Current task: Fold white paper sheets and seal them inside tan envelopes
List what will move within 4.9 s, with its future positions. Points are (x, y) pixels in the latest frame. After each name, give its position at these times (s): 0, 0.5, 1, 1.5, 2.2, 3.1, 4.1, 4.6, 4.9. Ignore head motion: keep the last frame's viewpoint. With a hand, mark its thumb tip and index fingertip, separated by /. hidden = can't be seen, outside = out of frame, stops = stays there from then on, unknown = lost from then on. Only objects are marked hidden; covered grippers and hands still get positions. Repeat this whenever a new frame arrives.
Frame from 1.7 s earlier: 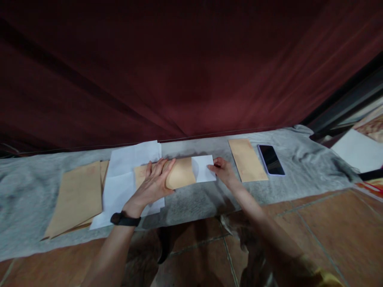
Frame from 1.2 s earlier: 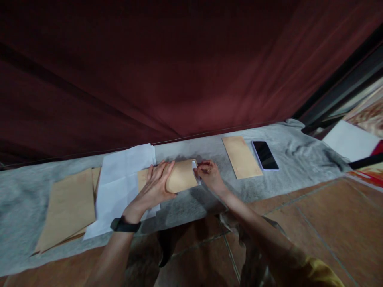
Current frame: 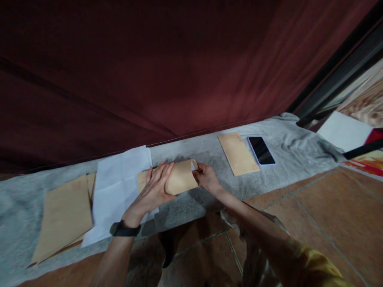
tan envelope: (171, 179) (171, 175) (183, 152) (186, 152) (190, 159) (187, 163) (188, 166) stops
left hand: (175, 195)/(172, 164) (176, 193)/(172, 164) (193, 176)/(192, 176) (196, 181)/(192, 174) (190, 184)/(186, 182) (189, 188)/(184, 183) (189, 195)/(189, 192) (185, 191)/(186, 192) (192, 199)/(200, 190)
right hand: (192, 173)/(191, 172) (193, 170)/(192, 170) (201, 166)/(203, 166) (198, 173)/(200, 171) (196, 178)/(198, 177) (205, 178)/(201, 173) (201, 189)/(195, 189) (202, 187)/(197, 186) (203, 186)/(198, 187)

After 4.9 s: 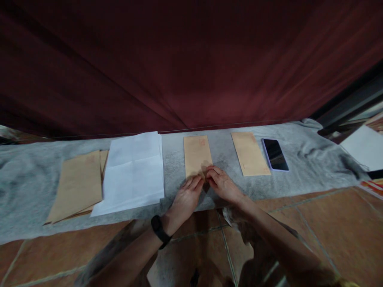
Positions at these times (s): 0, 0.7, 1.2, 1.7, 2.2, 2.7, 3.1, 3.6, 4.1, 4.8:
left hand: (197, 190)/(207, 183) (199, 196)/(200, 178) (195, 198)/(190, 180) (193, 196)/(190, 180) (194, 200)/(199, 182) (197, 198)/(194, 182) (190, 182)/(190, 175) (192, 179)/(184, 166) (199, 180)/(194, 179) unknown
right hand: (210, 180)/(205, 180) (196, 193)/(196, 174) (204, 193)/(206, 174) (195, 207)/(195, 186) (197, 201)/(198, 183) (208, 199)/(210, 181) (207, 195)/(209, 180) (209, 189)/(207, 180) (206, 188)/(207, 180) (197, 199)/(199, 180)

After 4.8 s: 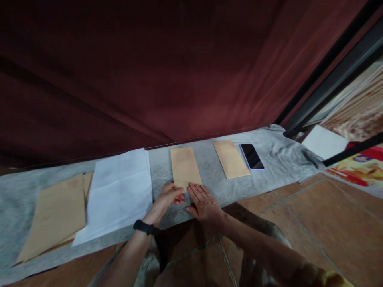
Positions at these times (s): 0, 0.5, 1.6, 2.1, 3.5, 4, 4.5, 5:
tan envelope: (186, 167) (185, 168) (186, 169) (188, 168) (188, 159) (189, 160) (189, 164) (188, 168)
right hand: (187, 209)/(187, 189) (194, 204)/(195, 186) (193, 200)/(188, 186) (198, 190)/(192, 177) (206, 178)/(200, 171) (195, 181)/(196, 182) (203, 177)/(205, 179) (206, 182)/(205, 178)

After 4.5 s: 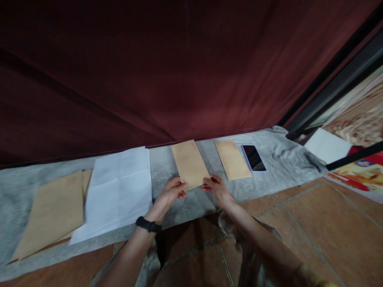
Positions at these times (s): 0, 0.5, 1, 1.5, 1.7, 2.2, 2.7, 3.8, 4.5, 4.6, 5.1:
right hand: (203, 178)/(206, 180) (207, 183)/(206, 179) (191, 197)/(190, 181) (197, 193)/(192, 180) (199, 191)/(196, 178) (206, 186)/(203, 174) (197, 199)/(194, 182) (201, 186)/(197, 181) (194, 175)/(194, 164) (194, 175)/(194, 164) (202, 183)/(202, 170)

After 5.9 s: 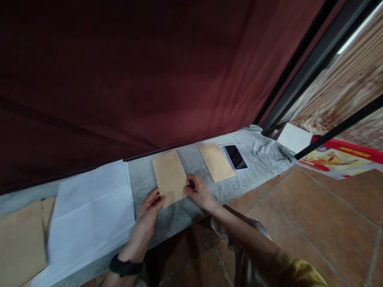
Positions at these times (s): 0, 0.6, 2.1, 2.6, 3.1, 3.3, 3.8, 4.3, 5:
tan envelope: (171, 177) (176, 167) (216, 162) stops
left hand: (168, 197)/(163, 189) (184, 191)/(176, 183) (186, 200)/(185, 197) (186, 201)/(186, 198) (186, 201)/(186, 200) (185, 202)/(186, 200) (167, 200)/(169, 192) (137, 211)/(116, 202) (129, 215)/(119, 205)
right hand: (187, 188)/(186, 181) (191, 185)/(193, 187) (226, 175)/(228, 177) (226, 175)/(229, 178) (227, 175)/(227, 179) (227, 177)/(227, 180) (210, 189)/(209, 190) (179, 200)/(180, 201) (129, 197)/(128, 195)

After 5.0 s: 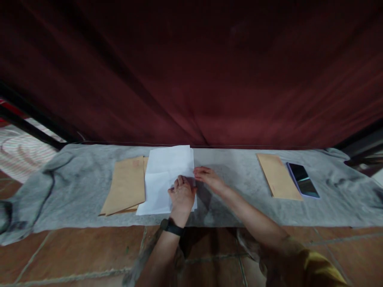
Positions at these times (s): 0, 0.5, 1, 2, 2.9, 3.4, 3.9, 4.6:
creased white paper sheet: (168, 177) (168, 177) (168, 178) (168, 179) (194, 154) (231, 178) (228, 188) (227, 184)
left hand: (193, 189)/(186, 178) (193, 191)/(187, 183) (188, 188)/(186, 182) (192, 191)/(188, 183) (182, 168)/(176, 156) (192, 163)/(197, 164) (212, 178)/(204, 168) (231, 185)/(227, 174)

